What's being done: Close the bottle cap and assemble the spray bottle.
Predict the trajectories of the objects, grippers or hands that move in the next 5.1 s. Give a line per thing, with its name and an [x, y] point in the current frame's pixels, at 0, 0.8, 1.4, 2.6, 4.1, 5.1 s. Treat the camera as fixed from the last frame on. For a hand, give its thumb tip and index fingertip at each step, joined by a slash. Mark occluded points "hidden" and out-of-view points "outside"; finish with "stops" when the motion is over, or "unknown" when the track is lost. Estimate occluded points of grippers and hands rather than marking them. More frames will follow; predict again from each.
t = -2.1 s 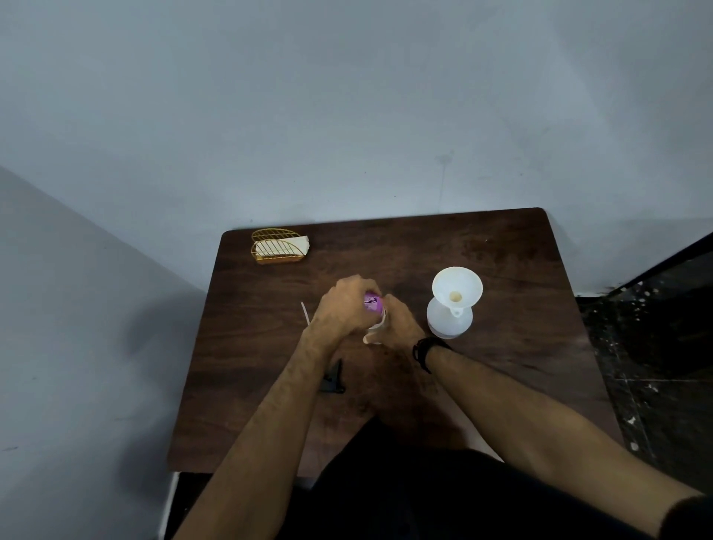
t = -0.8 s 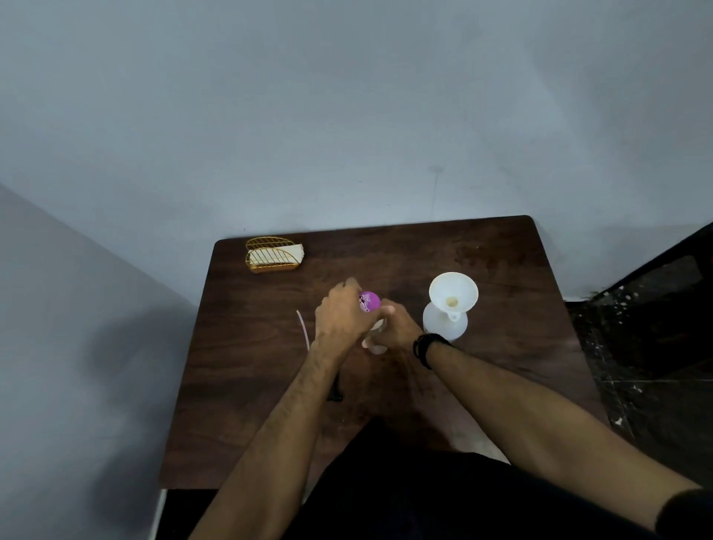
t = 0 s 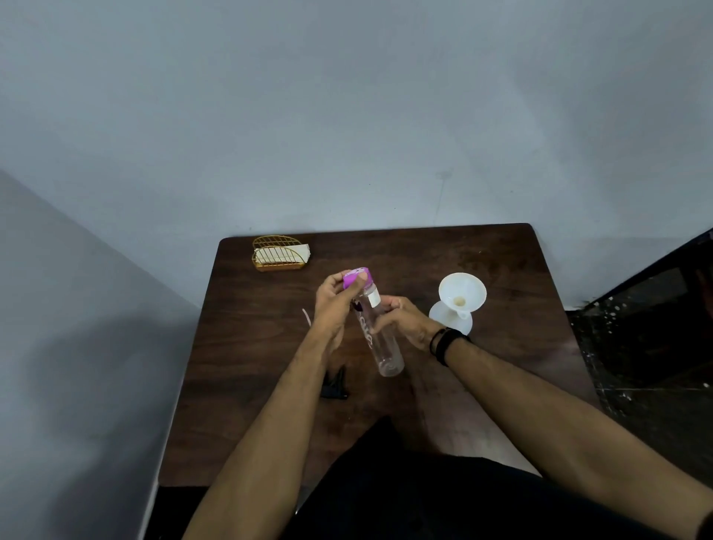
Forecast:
clear plastic water bottle: [378, 332] [382, 336] [402, 339] [402, 315] [426, 282] [471, 243]
purple bottle cap: [358, 279] [355, 280] [387, 283] [407, 294] [432, 254] [478, 212]
white plastic funnel: [462, 293] [462, 293] [462, 293] [458, 294] [498, 319] [498, 256]
left hand: [367, 276]/[360, 275] [356, 278]/[367, 284] [378, 285]/[386, 290] [423, 310]/[402, 286] [444, 282]/[423, 260] [486, 236]/[467, 223]
right hand: [373, 333]/[362, 318] [376, 323]/[357, 317] [400, 330]/[395, 316] [447, 318]/[464, 290] [509, 312]/[511, 310] [511, 244]/[510, 248]

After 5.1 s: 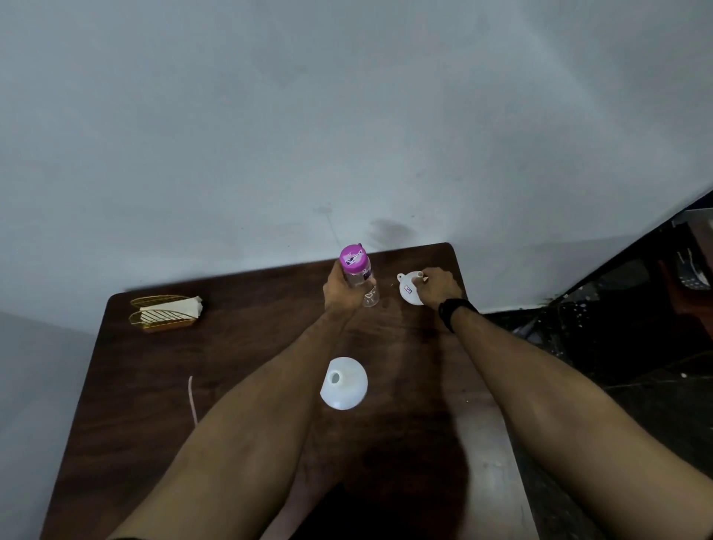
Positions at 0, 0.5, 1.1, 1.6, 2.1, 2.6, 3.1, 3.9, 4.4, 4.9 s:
white spray bottle body: [344, 383] [344, 383] [339, 384] [306, 402] [291, 410] [291, 410] [291, 410] [291, 410] [290, 415] [301, 415]
black trigger spray head with tube: hidden hidden hidden [191, 485] [163, 488] [90, 470] [32, 457] [20, 461] [149, 476] [213, 452]
left hand: [373, 282]/[354, 265] [357, 306]/[336, 283] [231, 440]/[207, 435] [213, 459]/[181, 476] [199, 462]/[188, 463] [173, 418]/[159, 404] [187, 357]/[190, 355] [201, 350]/[199, 332] [249, 418]/[245, 406] [272, 413]/[269, 403]
right hand: [417, 279]/[420, 280] [410, 302]/[424, 284] [321, 391]/[337, 367] [287, 428]/[302, 387] [258, 430]/[289, 375] [266, 399]/[272, 352] [278, 391]/[276, 365] [274, 400]/[274, 398] [278, 418]/[281, 395] [280, 411]/[291, 391]

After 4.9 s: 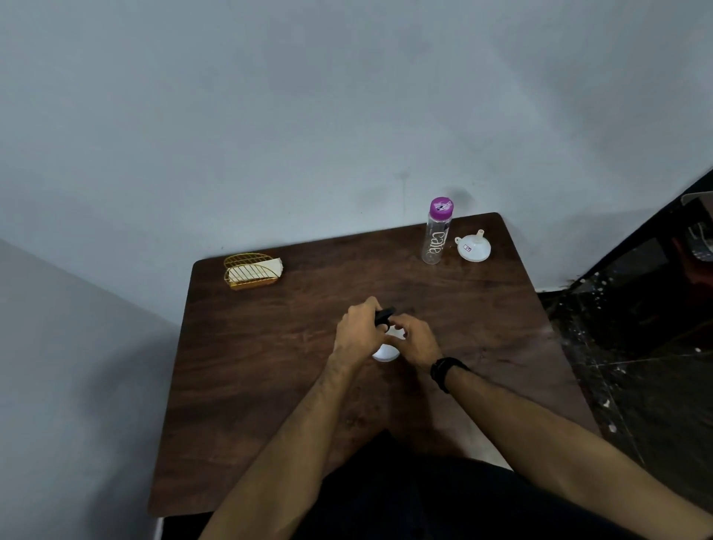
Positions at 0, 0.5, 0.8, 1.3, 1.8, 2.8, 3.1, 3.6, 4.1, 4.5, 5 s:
black trigger spray head with tube: [382, 316] [386, 312] [387, 319] [388, 320] [379, 318] [388, 319] [391, 318] [393, 317] [396, 317] [397, 317] [402, 318]
left hand: [382, 328]/[379, 319] [392, 323]/[377, 310] [384, 328]/[383, 314] [385, 328]/[388, 299] [380, 357]/[374, 334] [387, 342]/[388, 330] [390, 346]/[386, 338] [391, 345]/[384, 338] [397, 345]/[384, 336] [395, 347]/[383, 336] [412, 364]/[388, 339]
right hand: [378, 335]/[382, 323] [383, 326]/[379, 322] [379, 334]/[385, 330] [385, 333]/[383, 323] [372, 336]/[390, 329] [380, 331]/[390, 321] [373, 333]/[399, 332] [378, 336]/[398, 332] [387, 335]/[399, 333] [384, 336]/[391, 325] [387, 340]/[393, 330]

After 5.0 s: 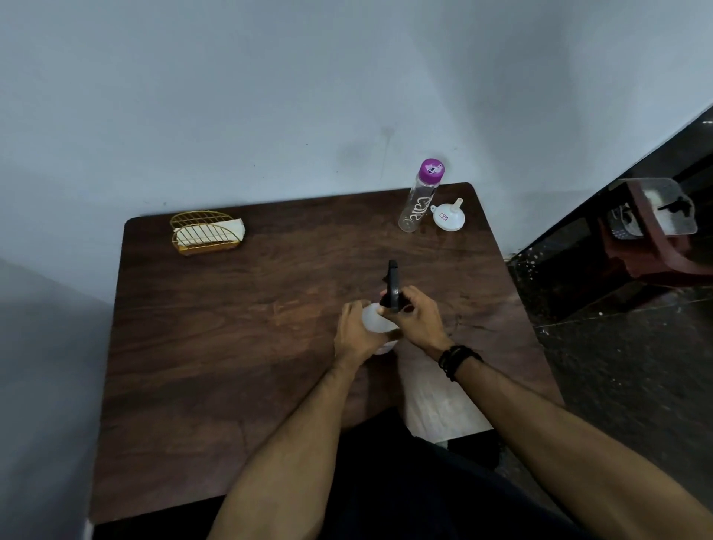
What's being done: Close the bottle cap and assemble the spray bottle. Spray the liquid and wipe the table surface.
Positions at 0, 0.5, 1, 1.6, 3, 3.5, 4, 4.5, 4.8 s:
white spray bottle body: [379, 326] [399, 348] [413, 363] [415, 370] [380, 330] [364, 258] [362, 217] stops
black trigger spray head with tube: [393, 286] [384, 279] [369, 302] [370, 309] [370, 279] [374, 214] [361, 176] stops
left hand: [402, 333]/[372, 308] [419, 335]/[385, 328] [420, 348]/[396, 356] [423, 355]/[400, 365] [407, 335]/[363, 319] [356, 294]/[319, 268] [337, 280]/[305, 260] [316, 283]/[284, 269] [273, 291]/[240, 278]
right hand: [378, 309]/[383, 299] [361, 295]/[369, 282] [355, 314]/[363, 321] [359, 323]/[366, 326] [353, 301]/[374, 308] [354, 230]/[363, 232] [348, 193]/[356, 192] [351, 227]/[370, 223] [305, 256]/[311, 258]

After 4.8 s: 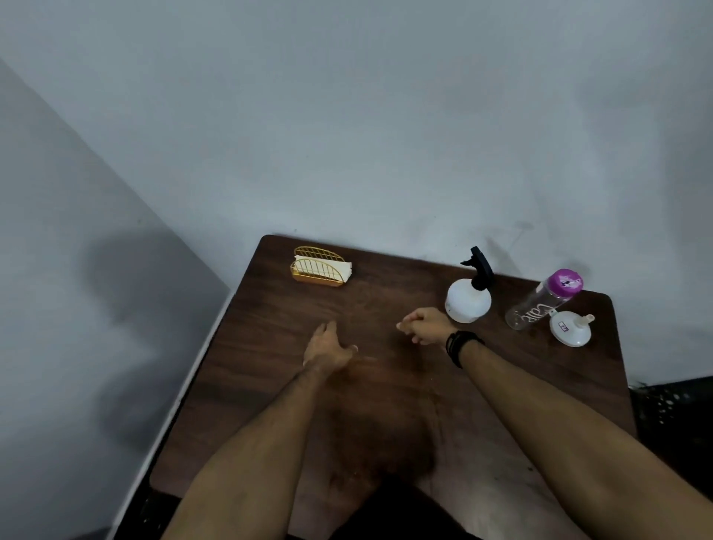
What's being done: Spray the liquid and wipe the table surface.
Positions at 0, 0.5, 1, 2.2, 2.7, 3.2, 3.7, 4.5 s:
white paper napkin: hidden [322, 266] [321, 265] [320, 265] [333, 262] [375, 312] [398, 371] [412, 400]
left hand: [357, 346]/[333, 320] [336, 343]/[316, 313] [341, 352]/[316, 314] [341, 353]/[316, 315] [340, 354]/[316, 314] [344, 320]/[329, 306] [396, 366]/[398, 367] [403, 383]/[399, 387]
right hand: [398, 324]/[403, 326] [349, 272]/[348, 265] [344, 271]/[345, 268] [345, 264]/[344, 265] [350, 254]/[358, 252] [380, 275]/[385, 280] [400, 321]/[403, 339] [417, 388]/[423, 380]

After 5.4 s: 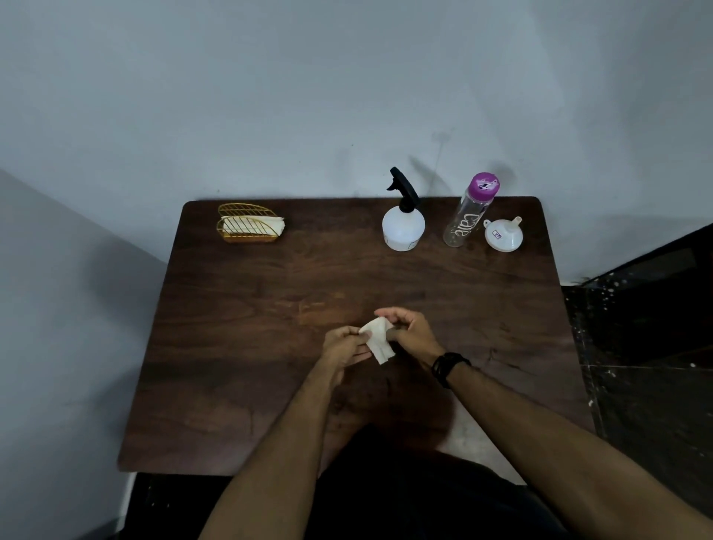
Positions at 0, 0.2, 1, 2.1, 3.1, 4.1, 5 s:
white paper napkin: [379, 338] [379, 338] [373, 327] [369, 299] [339, 336] [355, 305] [355, 271]
left hand: [370, 335]/[367, 336] [367, 341]/[366, 336] [329, 324]/[328, 304] [326, 324]/[317, 297] [320, 322]/[316, 296] stops
right hand: [387, 336]/[376, 317] [388, 340]/[379, 325] [379, 325]/[377, 315] [378, 300]/[372, 297] [344, 334]/[336, 331] [368, 329]/[355, 314] [366, 280]/[356, 270]

